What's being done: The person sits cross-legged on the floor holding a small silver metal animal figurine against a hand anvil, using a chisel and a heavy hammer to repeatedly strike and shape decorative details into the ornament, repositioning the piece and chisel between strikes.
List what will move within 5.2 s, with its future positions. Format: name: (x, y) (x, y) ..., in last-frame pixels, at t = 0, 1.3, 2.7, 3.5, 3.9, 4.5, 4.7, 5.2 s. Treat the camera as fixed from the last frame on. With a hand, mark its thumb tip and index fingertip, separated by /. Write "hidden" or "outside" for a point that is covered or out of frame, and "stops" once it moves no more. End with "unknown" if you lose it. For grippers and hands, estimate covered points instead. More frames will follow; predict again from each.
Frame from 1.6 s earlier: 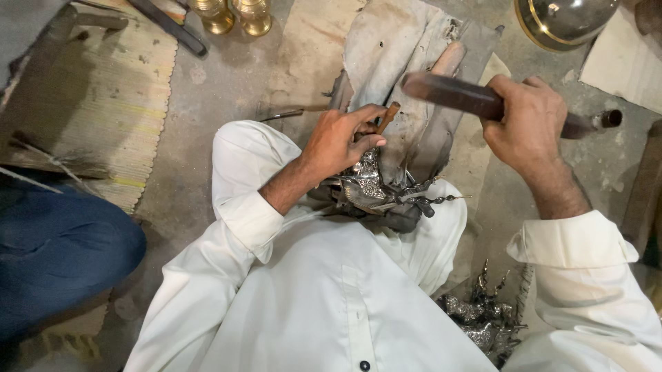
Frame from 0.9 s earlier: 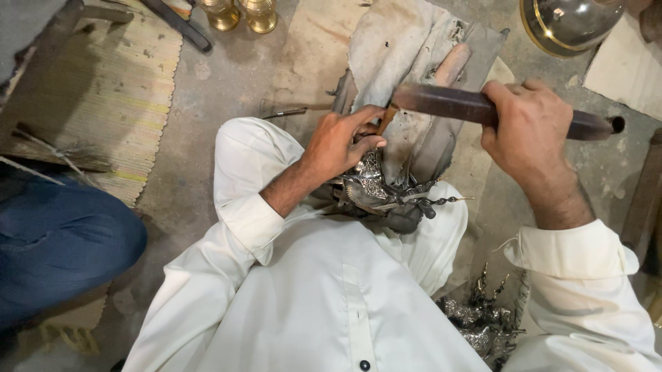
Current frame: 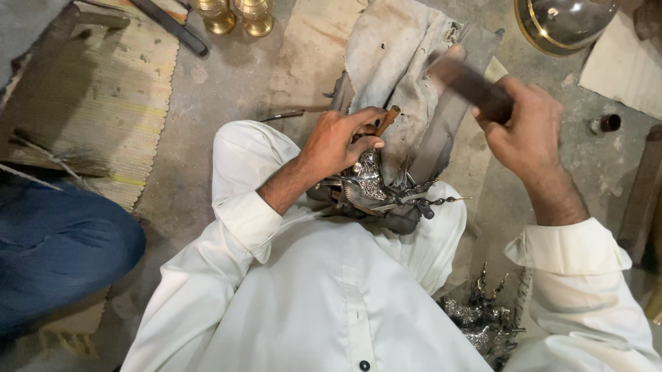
dark wooden hammer bar: (488, 95) (475, 119) (499, 48) (478, 57) (477, 53) (489, 73) (469, 78) (478, 95)
small brown chisel: (385, 124) (351, 121) (353, 124) (358, 124) (357, 126) (350, 126) (357, 115) (375, 118)
left hand: (383, 142)/(387, 111) (364, 135)/(352, 117) (367, 137)/(347, 123) (371, 141)/(353, 119) (370, 142)/(352, 124) (364, 138)/(348, 122) (368, 133)/(355, 109) (376, 139)/(374, 108)
right hand: (478, 112)/(498, 104) (463, 143)/(478, 128) (458, 58)/(447, 49) (458, 72)/(444, 49) (465, 70)/(452, 39) (458, 83)/(443, 66) (461, 91)/(453, 65) (466, 107)/(473, 85)

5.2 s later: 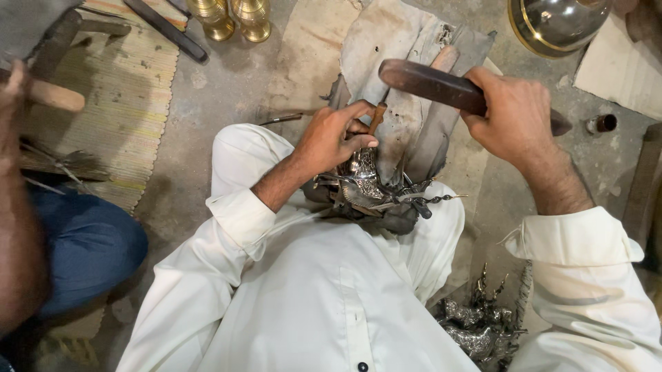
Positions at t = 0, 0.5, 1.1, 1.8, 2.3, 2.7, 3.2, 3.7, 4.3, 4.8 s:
dark wooden hammer bar: (476, 98) (491, 102) (498, 122) (476, 151) (474, 160) (463, 164) (475, 161) (460, 164) (464, 155) (472, 156)
small brown chisel: (374, 122) (372, 122) (372, 122) (394, 136) (396, 148) (394, 150) (397, 151) (395, 149) (393, 144) (395, 136)
left hand: (375, 143)/(373, 113) (374, 143)/(371, 114) (371, 142)/(371, 115) (382, 157)/(403, 128) (378, 162)/(404, 142) (378, 165)/(401, 144) (380, 167)/(402, 145) (378, 165)/(402, 146) (380, 166)/(405, 134) (386, 158)/(406, 126)
right hand: (465, 110)/(471, 89) (479, 112)/(479, 88) (480, 133)/(469, 109) (448, 162)/(461, 149) (446, 155)/(462, 146) (451, 168)/(465, 148) (450, 161)/(465, 150) (454, 170)/(460, 156) (450, 157)/(465, 151) (468, 160)/(467, 146)

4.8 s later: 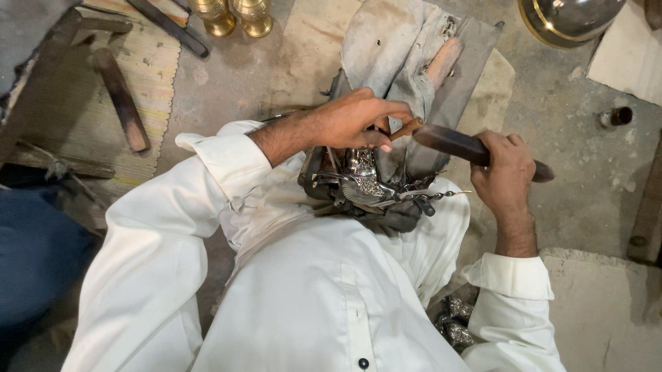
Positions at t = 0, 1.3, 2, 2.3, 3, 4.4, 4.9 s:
dark wooden hammer bar: (481, 152) (498, 136) (504, 144) (476, 143) (479, 128) (485, 146) (476, 133)
small brown chisel: (401, 132) (401, 142) (401, 146) (397, 130) (398, 134) (394, 137) (384, 134)
left hand: (392, 155)/(412, 122) (387, 161)/(412, 133) (383, 161)/(413, 136) (386, 151)/(405, 116) (385, 153)/(403, 121) (388, 158)/(403, 127) (381, 152)/(384, 125)
right hand: (477, 156)/(475, 141) (466, 140)/(485, 132) (475, 143)/(491, 133) (469, 153)/(479, 142) (478, 138)/(485, 127) (482, 155)/(477, 141) (468, 147)/(476, 130)

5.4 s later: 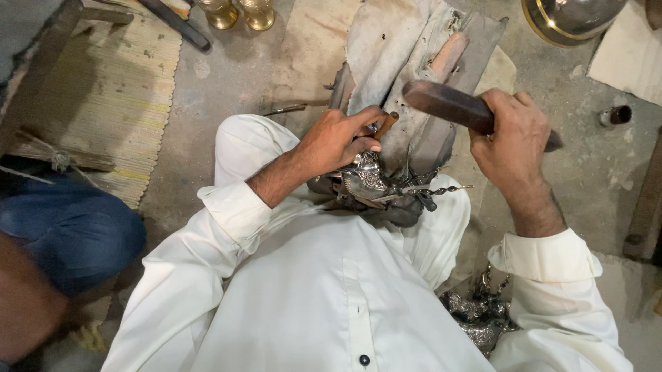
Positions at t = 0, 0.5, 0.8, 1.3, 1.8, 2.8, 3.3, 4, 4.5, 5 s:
dark wooden hammer bar: (480, 115) (487, 118) (487, 100) (494, 118) (499, 124) (491, 107) (515, 118) (500, 114) (496, 117) (513, 110)
small brown chisel: (383, 128) (383, 128) (386, 128) (390, 128) (377, 128) (387, 136) (389, 136) (385, 135) (375, 140) (365, 146)
left hand: (381, 147)/(383, 118) (382, 146)/(383, 117) (382, 146)/(386, 116) (384, 148)/(389, 118) (378, 147)/(377, 119) (383, 150)/(385, 124) (388, 152)/(392, 124) (385, 153)/(388, 123) (380, 154)/(371, 130) (381, 159)/(369, 140)
right hand: (477, 122)/(482, 115) (483, 123)/(481, 112) (473, 115)/(491, 105) (490, 120)/(491, 114) (491, 131)/(492, 119) (491, 125)/(497, 113) (508, 125)/(504, 114) (495, 119)/(498, 108) (489, 123)/(492, 113) (486, 115)/(481, 108)

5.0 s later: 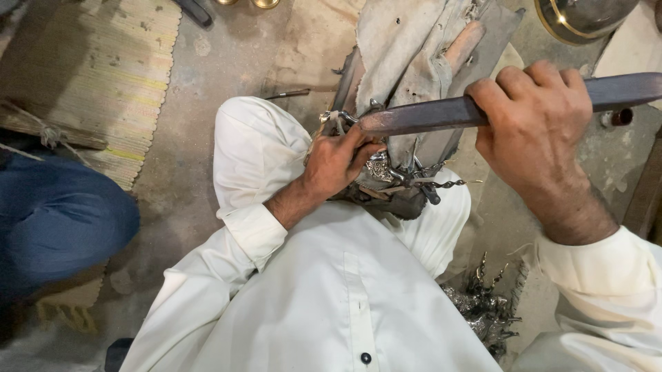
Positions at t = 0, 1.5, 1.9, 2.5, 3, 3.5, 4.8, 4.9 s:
dark wooden hammer bar: (517, 104) (515, 92) (517, 111) (524, 106) (525, 107) (529, 98) (511, 193) (483, 213)
small brown chisel: (365, 134) (368, 135) (364, 132) (366, 132) (368, 134) (371, 128) (406, 126) (410, 138)
left hand: (381, 148)/(370, 128) (383, 149)/(373, 128) (376, 145)/(368, 125) (377, 145)/(365, 129) (378, 147)/(366, 133) (381, 144)/(368, 131) (395, 149)/(411, 115) (394, 160)/(417, 130)
right hand: (490, 109)/(485, 101) (509, 105)/(504, 99) (499, 114)/(495, 97) (501, 107)/(492, 96) (501, 103)/(498, 95) (513, 108)/(498, 91) (483, 210)/(490, 188) (461, 222)/(469, 204)

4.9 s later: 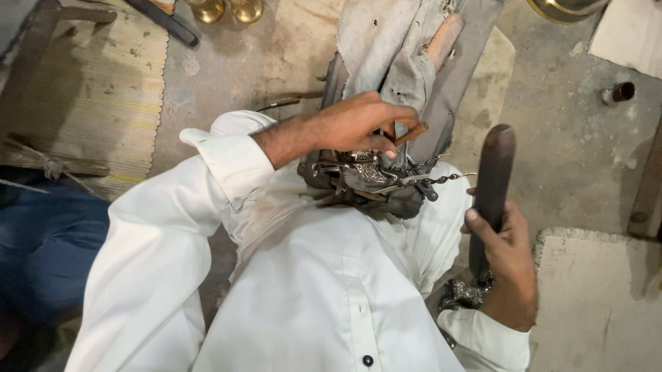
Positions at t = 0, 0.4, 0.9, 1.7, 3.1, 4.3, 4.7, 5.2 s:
dark wooden hammer bar: (489, 204) (484, 202) (455, 206) (436, 213) (441, 221) (496, 184) (476, 133) (493, 114)
small brown chisel: (409, 135) (404, 151) (404, 160) (401, 166) (404, 171) (369, 132) (367, 128) (368, 125)
left hand: (395, 158)/(414, 126) (385, 167)/(409, 144) (384, 165)/(406, 154) (382, 173)/(402, 160) (383, 177)/(401, 165) (374, 149)/(371, 118) (372, 142)/(366, 118) (373, 139)/(361, 120)
right hand: (468, 214)/(475, 195) (456, 209)/(477, 200) (447, 225)/(467, 201) (422, 222)/(447, 208) (428, 233)/(450, 215) (467, 197)/(479, 185) (468, 136)/(482, 124) (480, 118)/(473, 99)

